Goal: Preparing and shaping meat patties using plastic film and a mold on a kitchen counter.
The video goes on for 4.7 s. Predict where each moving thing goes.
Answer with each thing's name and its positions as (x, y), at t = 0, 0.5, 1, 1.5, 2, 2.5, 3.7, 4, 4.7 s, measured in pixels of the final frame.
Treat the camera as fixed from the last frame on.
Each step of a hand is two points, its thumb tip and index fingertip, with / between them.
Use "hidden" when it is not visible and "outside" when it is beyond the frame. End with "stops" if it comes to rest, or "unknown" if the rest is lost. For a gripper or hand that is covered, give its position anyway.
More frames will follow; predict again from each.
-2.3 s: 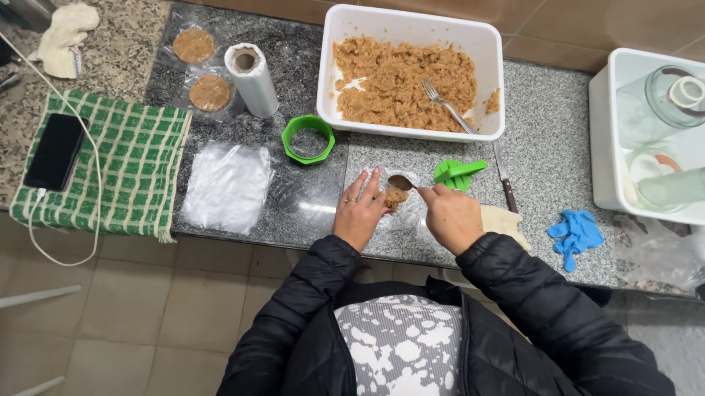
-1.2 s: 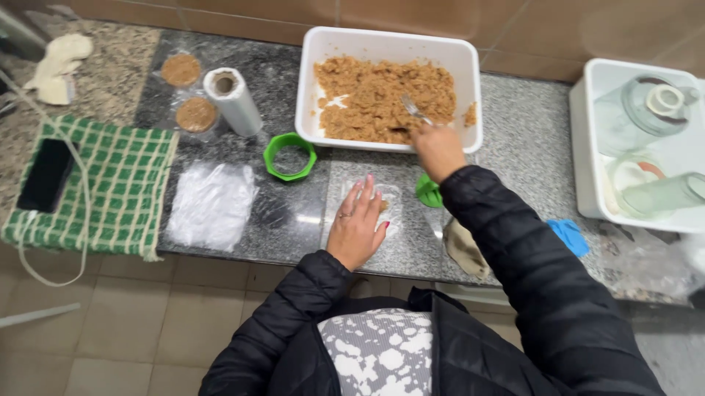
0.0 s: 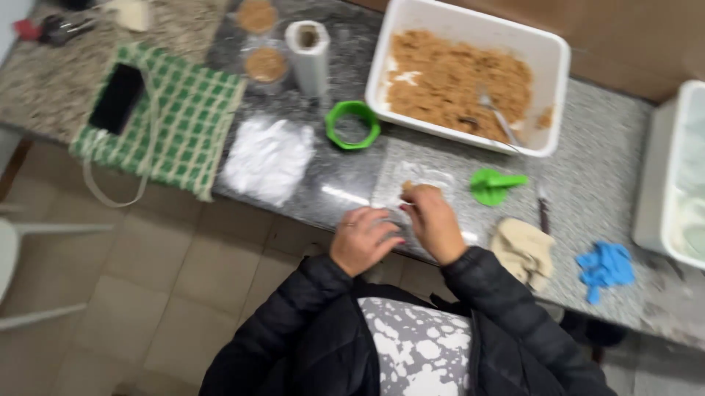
green ring mold: (352, 125) (352, 125) (352, 125) (352, 125) (352, 125) (352, 125) (351, 134) (355, 142) (414, 200)
clear plastic film sheet: hidden (268, 164) (306, 195) (371, 228) (417, 204) (420, 199) (413, 204) (415, 199) (417, 197)
left hand: (400, 245)/(394, 231) (230, 214)/(223, 204) (287, 180)/(293, 170) (355, 219)/(359, 205) (400, 194)/(395, 197) (401, 174)/(393, 175) (376, 157)/(338, 112) (374, 157)/(344, 118) (417, 229)/(410, 164)
right hand: (405, 208)/(406, 198) (276, 174)/(279, 171) (335, 159)/(307, 178) (387, 231)/(385, 225) (440, 205)/(440, 209) (447, 192)/(449, 199) (439, 193)/(456, 203) (440, 195)/(446, 193) (436, 206)/(435, 198)

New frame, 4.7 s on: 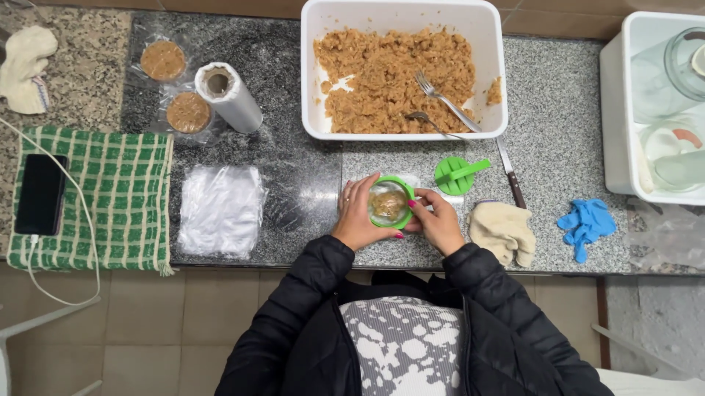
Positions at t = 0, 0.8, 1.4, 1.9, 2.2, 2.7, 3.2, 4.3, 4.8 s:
green ring mold: (390, 202) (393, 202) (393, 191) (390, 189) (391, 191) (392, 196) (396, 201) (297, 155) (297, 155)
green press with handle: (456, 175) (450, 181) (396, 193) (394, 191) (392, 190) (390, 194) (459, 178) (464, 166) (464, 166)
clear plastic film sheet: (389, 207) (389, 207) (389, 207) (389, 207) (389, 207) (389, 207) (389, 207) (386, 197) (380, 193)
left hand: (400, 237)/(374, 173) (400, 233)/(380, 170) (394, 220)/(383, 166) (399, 220)/(382, 161) (401, 225)/(383, 165) (399, 228)/(383, 168) (401, 242)/(390, 171) (353, 178)/(354, 173) (345, 176)/(344, 170)
right hand: (413, 203)/(410, 193) (452, 191)/(461, 176) (388, 215)/(400, 207) (378, 207)/(391, 204) (378, 211)/(392, 206) (382, 212)/(394, 208) (447, 195)/(463, 181) (421, 212)/(430, 202) (426, 204)/(436, 198)

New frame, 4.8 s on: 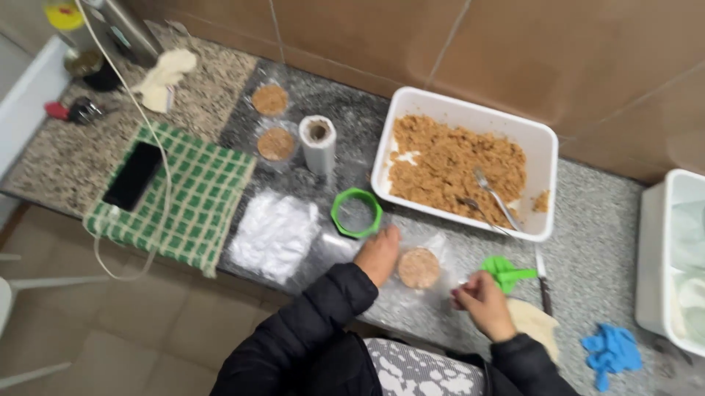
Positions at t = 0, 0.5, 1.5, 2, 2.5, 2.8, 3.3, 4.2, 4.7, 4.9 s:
metal spoon: (486, 220) (486, 220) (486, 220) (486, 220) (486, 220) (486, 220) (486, 220) (486, 220) (479, 205) (482, 197)
meat patty on plastic film: (419, 268) (337, 99) (323, 106) stops
clear plastic film sheet: (419, 266) (337, 99) (323, 105) stops
clear plastic film sheet: hidden hidden hidden (268, 226) (285, 238) (297, 245) (406, 277) (420, 282) stops
left hand: (391, 241)/(393, 235) (296, 93)/(291, 80) (247, 155)/(243, 151) (256, 213)/(239, 197) (262, 229)/(272, 220) (272, 230)/(275, 230) (283, 234)/(265, 207) (401, 271)/(408, 239) (386, 203)/(375, 154) (385, 202)/(372, 152)
right hand: (458, 291)/(469, 287) (389, 91)/(403, 88) (301, 165)/(304, 164) (281, 230)/(285, 225) (310, 229)/(311, 228) (325, 242)/(320, 243) (432, 280)/(430, 279) (487, 257)/(506, 229) (490, 201)/(491, 198) (488, 205)/(490, 204)

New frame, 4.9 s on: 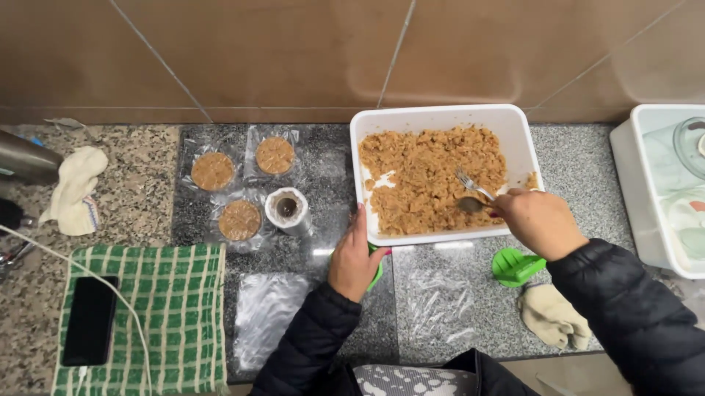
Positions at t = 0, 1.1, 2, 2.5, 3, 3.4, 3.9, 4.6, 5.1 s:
metal spoon: (485, 206) (408, 220) (391, 175) (405, 217) (437, 225) (479, 304) (465, 311) (499, 314) (492, 305)
lump of meat mixture: hidden hidden hidden (385, 222) (412, 223) (470, 312) (463, 320) (460, 307) (463, 308)
left hand: (389, 249)/(357, 204) (388, 245)/(357, 202) (390, 246)/(357, 198) (389, 245)/(352, 197) (387, 254)/(355, 198) (490, 364)/(468, 294) (478, 337)/(472, 329) (468, 320)/(461, 312) (468, 317)/(466, 303)
right hand: (497, 216)/(497, 213) (410, 230)/(417, 229) (401, 181)/(405, 177) (414, 221)/(415, 219) (462, 227)/(456, 227) (492, 311)/(496, 306) (481, 321)/(485, 316) (523, 324)/(524, 318) (520, 319)/(519, 314)

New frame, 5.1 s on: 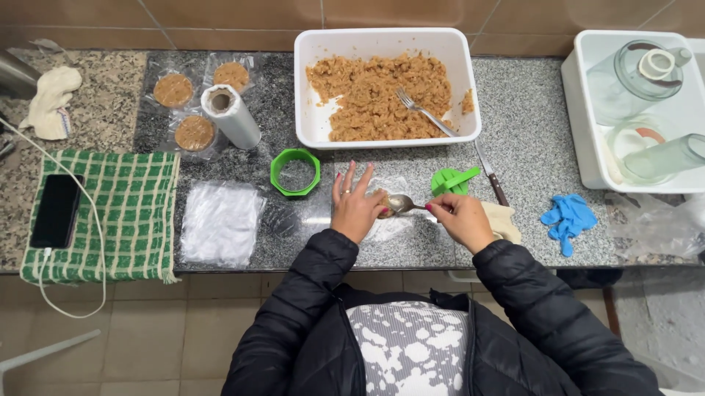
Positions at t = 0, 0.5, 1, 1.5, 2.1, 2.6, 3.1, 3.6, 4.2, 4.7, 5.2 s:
metal spoon: (414, 206) (413, 207) (420, 182) (397, 131) (356, 129) (391, 124) (407, 192) (417, 182) (409, 212) (410, 187) (412, 215)
lump of meat mixture: (384, 206) (380, 206) (381, 204) (376, 197) (372, 193) (372, 193) (379, 199) (380, 200) (380, 205) stops
left hand: (385, 210)/(384, 197) (379, 210)/(378, 203) (370, 207)/(361, 204) (352, 223)/(383, 205) (352, 181)/(346, 139) (339, 174)/(324, 138) (355, 201)/(383, 191) (351, 212)/(381, 200) (347, 217)/(374, 190) (347, 216)/(364, 192) (364, 219)/(381, 200)
right hand: (430, 207)/(433, 206) (427, 209)/(428, 209) (437, 190)/(439, 184) (402, 134)/(403, 125) (360, 118)/(357, 116) (405, 115)/(403, 112) (423, 191)/(421, 189) (432, 191)/(432, 186) (423, 217)/(423, 214) (430, 188)/(433, 184) (431, 214)/(433, 213)

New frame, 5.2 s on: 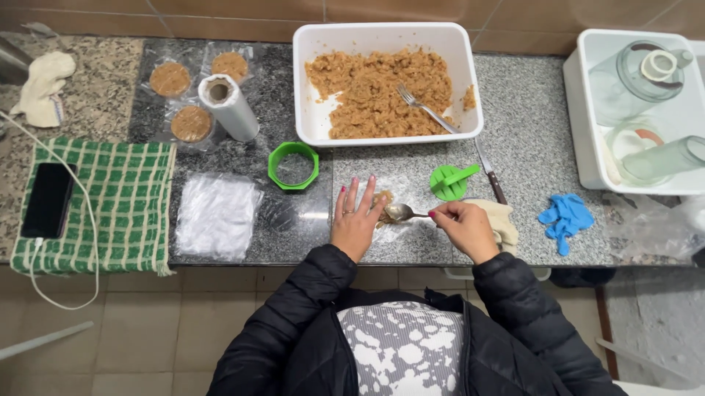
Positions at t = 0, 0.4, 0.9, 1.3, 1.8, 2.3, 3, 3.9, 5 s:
metal spoon: (414, 215) (430, 159) (405, 115) (419, 125) stops
beige cloth: (498, 224) (498, 224) (498, 224) (498, 224) (481, 232) (479, 235) (480, 221) stops
clear plastic film sheet: hidden hidden hidden hidden hidden hidden hidden (261, 235) (381, 206)
left hand: (366, 217)/(384, 199) (373, 214)/(380, 197) (373, 216)/(380, 200) (365, 221)/(362, 191) (440, 231)/(454, 226) (484, 262)/(485, 252) (234, 264)/(226, 251) (243, 221)/(246, 209) (360, 199)/(355, 201)
right hand: (434, 214)/(436, 213) (454, 172)/(452, 166) (420, 129)/(412, 124) (481, 169)/(481, 152) (491, 232)/(494, 220) (510, 227)/(494, 230) (267, 236)/(265, 230) (282, 203)/(269, 227) (400, 184)/(408, 184)

